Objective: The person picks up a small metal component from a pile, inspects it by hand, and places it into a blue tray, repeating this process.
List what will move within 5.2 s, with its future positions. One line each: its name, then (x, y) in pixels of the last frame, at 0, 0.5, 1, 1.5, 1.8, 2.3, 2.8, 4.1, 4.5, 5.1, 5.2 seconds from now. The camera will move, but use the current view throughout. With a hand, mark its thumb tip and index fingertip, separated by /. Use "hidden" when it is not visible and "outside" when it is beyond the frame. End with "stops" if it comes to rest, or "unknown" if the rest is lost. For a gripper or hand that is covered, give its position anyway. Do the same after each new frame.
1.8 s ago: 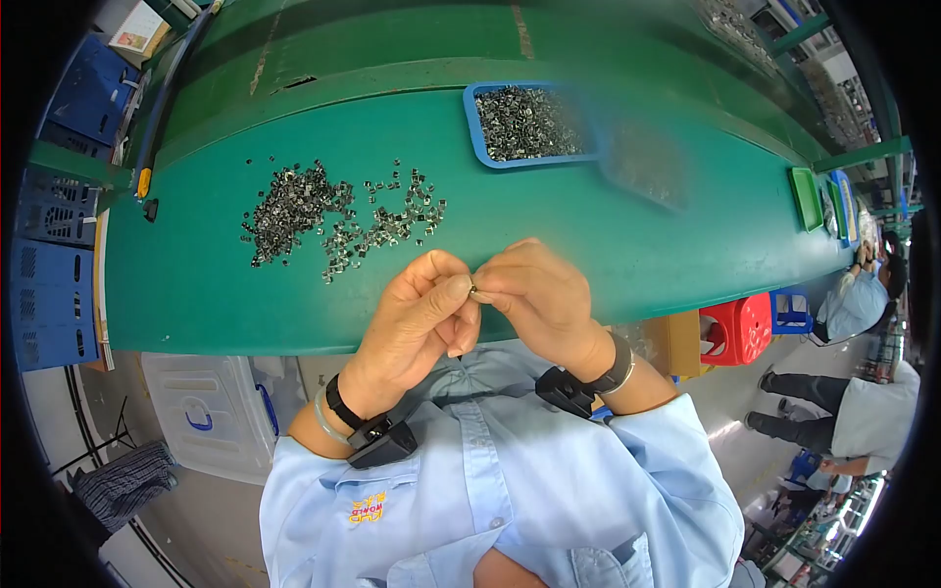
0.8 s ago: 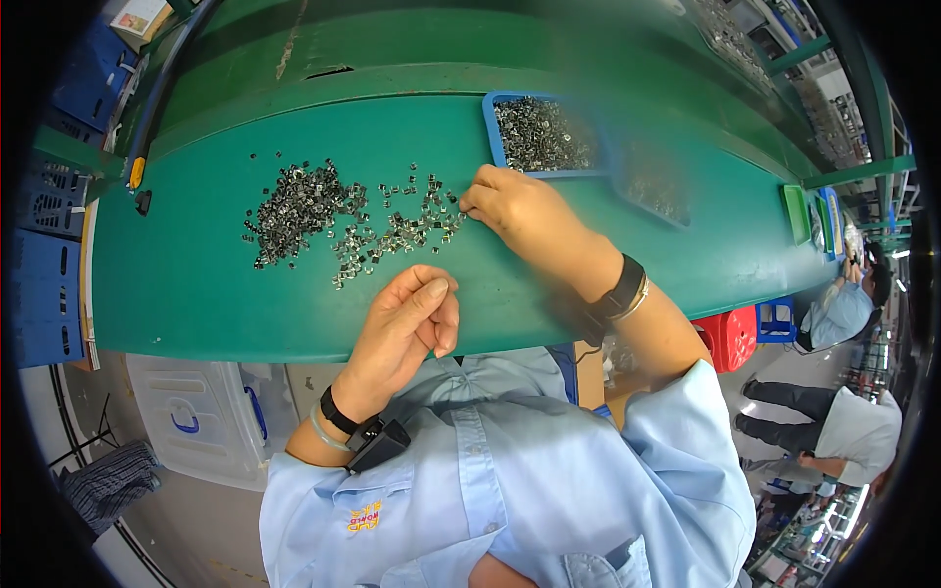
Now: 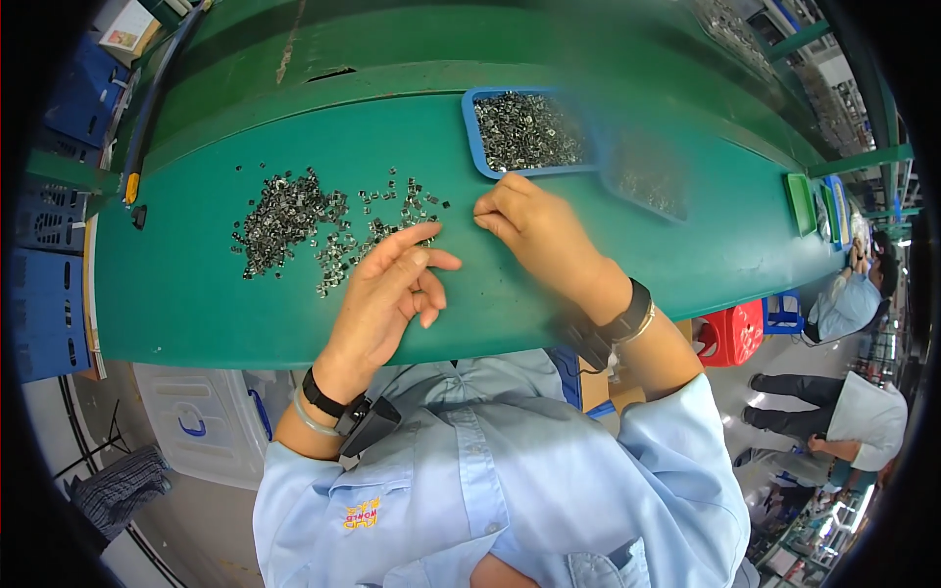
small metal component: (476, 218) (455, 231) (467, 273) (466, 288) (468, 292) (470, 295) (472, 302) hidden hidden hidden hidden
small metal component: hidden hidden hidden hidden hidden hidden hidden hidden (447, 212) (472, 280) (472, 280)
left hand: (422, 251)/(439, 231) (421, 264)/(441, 254) (451, 270)/(466, 272) (449, 279)/(460, 286) (453, 284)/(460, 294) (446, 281)/(458, 292) (454, 291)/(459, 303) (423, 287)/(437, 293) (421, 278)/(435, 281) (456, 274)/(474, 282) (455, 272)/(474, 283)
right hand: (483, 222)/(484, 211) (465, 239)/(460, 225) (476, 280)/(473, 264) (473, 293)/(475, 277) (474, 301)/(476, 283) (475, 300)/(481, 286) (475, 307)/(479, 298) (485, 165)/(486, 147) (458, 220)/(460, 207) (482, 289)/(482, 273) (484, 286)/(487, 272)

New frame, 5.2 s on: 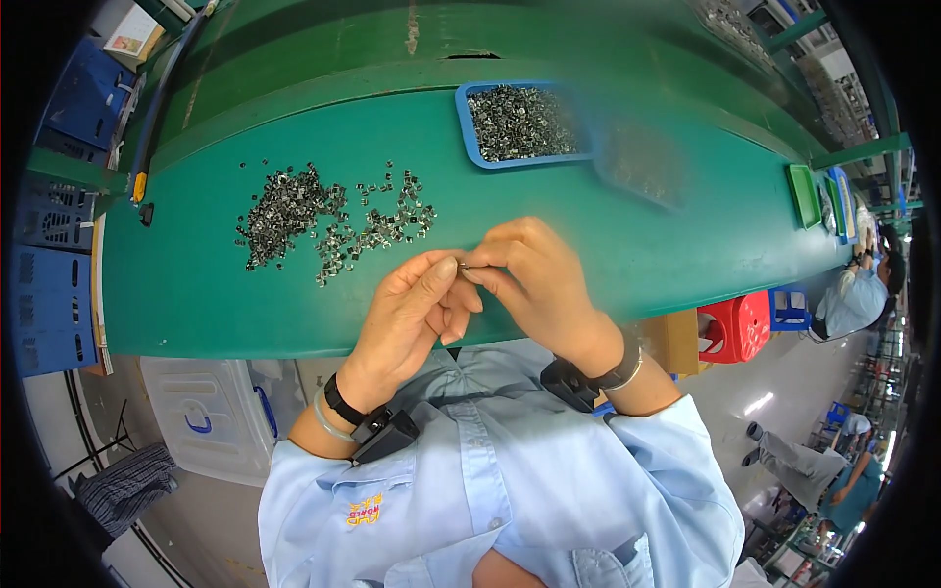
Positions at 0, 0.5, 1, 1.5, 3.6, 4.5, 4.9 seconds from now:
small metal component: (463, 266) (464, 275) (468, 269) (470, 289) hidden hidden hidden
small metal component: hidden hidden hidden hidden (452, 211) (489, 258) (462, 275)
right hand: (476, 272)/(477, 257) (473, 285)/(475, 271) (477, 276)/(478, 266) (475, 294)/(479, 282) (467, 217)/(456, 201) (495, 266)/(501, 249) (469, 287)/(466, 263)

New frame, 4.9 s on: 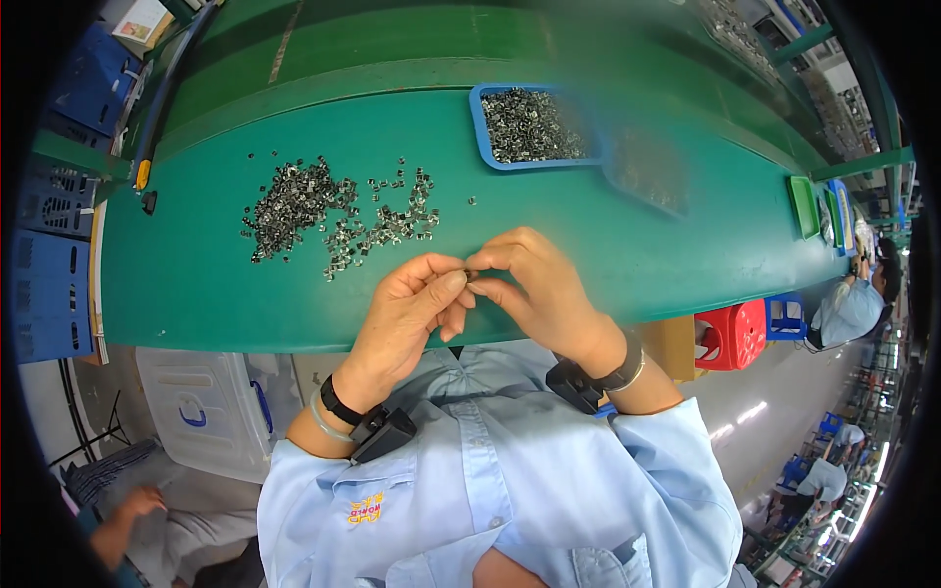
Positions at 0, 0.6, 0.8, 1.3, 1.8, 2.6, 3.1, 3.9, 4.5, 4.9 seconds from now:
small metal component: (470, 273) (466, 277) (465, 284) (470, 277) (469, 294) (470, 276) (461, 277) (453, 273) stops
left hand: (452, 272)/(466, 272) (453, 275)/(461, 276) (451, 278)/(457, 283) (456, 270)/(459, 282) (450, 282)/(458, 293) (448, 275)/(469, 281) (445, 279)/(457, 276) (433, 266)/(454, 265) (438, 277)/(450, 278) (439, 273)/(451, 277)
right hand: (477, 285)/(476, 262) (473, 286)/(475, 270) (473, 294)/(476, 278) (481, 285)/(481, 275) (475, 301)/(480, 291) (475, 287)/(480, 271) (470, 285)/(468, 268) (467, 277)/(462, 261) (470, 287)/(466, 274) (468, 287)/(464, 272)

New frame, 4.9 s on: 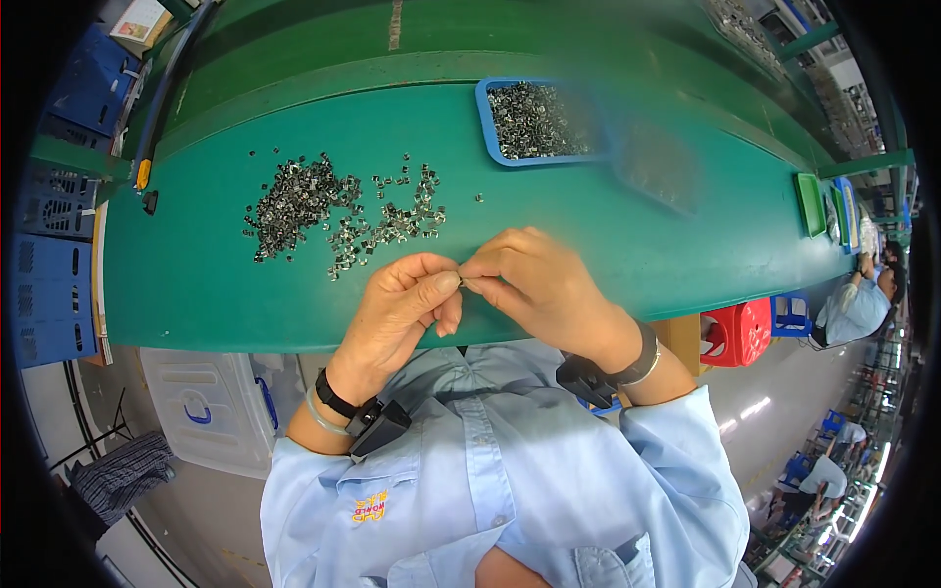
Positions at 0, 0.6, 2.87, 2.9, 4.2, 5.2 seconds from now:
small metal component: (479, 197) (479, 197) (479, 197) (479, 197) (477, 203) (486, 275)
left hand: (447, 273)/(459, 277) (453, 274)/(466, 275) (439, 258)/(463, 262) (438, 259)/(463, 264) (444, 265)/(464, 262) (468, 270)/(485, 273)
right hand: (476, 287)/(473, 272) (484, 284)/(483, 268) (495, 278)/(496, 253) (492, 278)/(494, 254) (488, 207)/(496, 194) (493, 284)/(493, 263)

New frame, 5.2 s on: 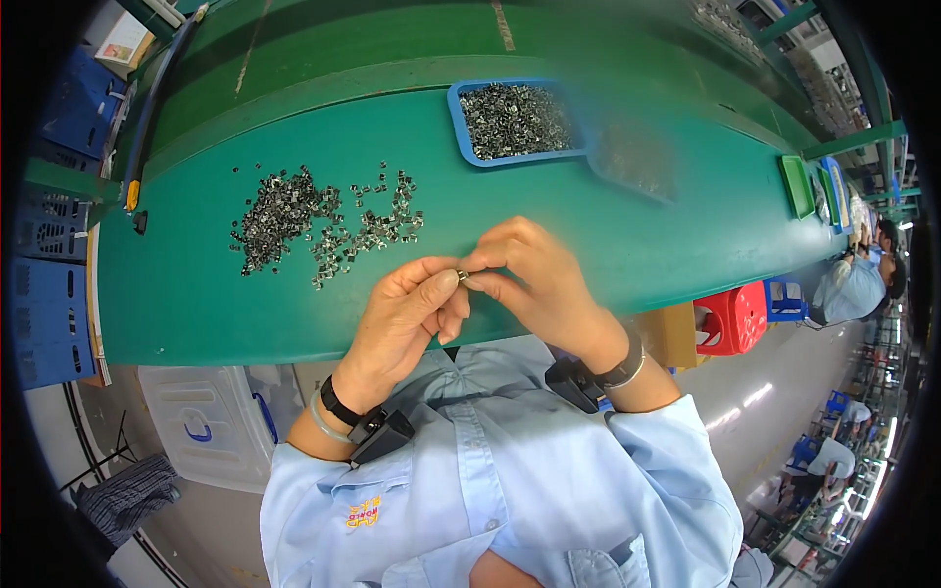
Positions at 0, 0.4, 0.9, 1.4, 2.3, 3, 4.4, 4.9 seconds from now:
left hand: (446, 272)/(464, 274) (441, 271)/(453, 272) (442, 275)/(451, 275) (445, 275)/(446, 284) stops
right hand: (473, 284)/(471, 263) (465, 282)/(456, 263) (462, 280)/(455, 266) (461, 285)/(454, 269) (462, 296)/(463, 282) stops

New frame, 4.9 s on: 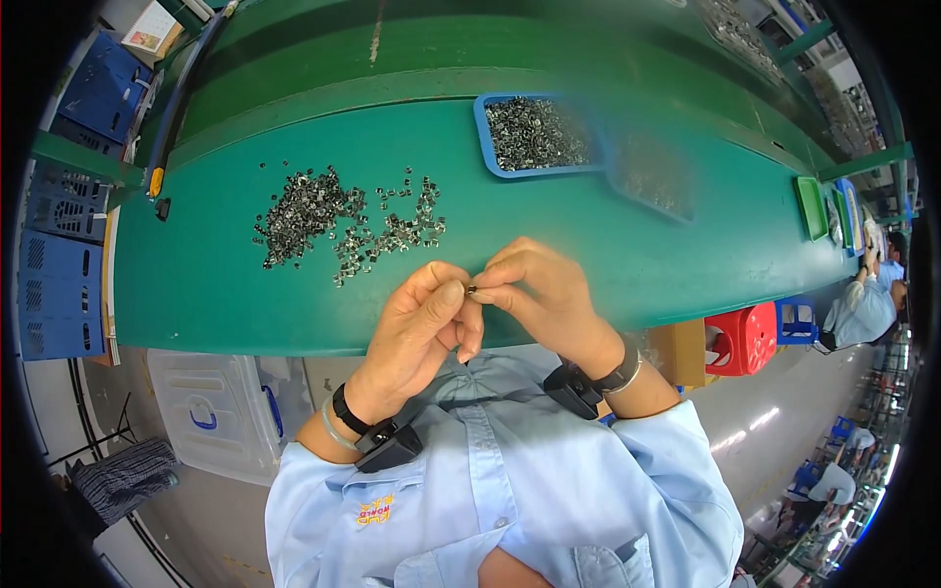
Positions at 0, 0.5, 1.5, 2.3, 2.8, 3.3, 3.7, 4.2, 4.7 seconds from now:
small metal component: (470, 290) (472, 286) (472, 284) (476, 284) (479, 283) (478, 280) (478, 278) (518, 216) hidden
left hand: (455, 280)/(468, 294) (455, 279)/(469, 287) (452, 278)/(471, 279) (461, 281)/(470, 281) (464, 280)/(475, 281) (463, 279)/(473, 282) (461, 274)/(475, 279) (453, 277)/(473, 279) (420, 283)/(440, 283)

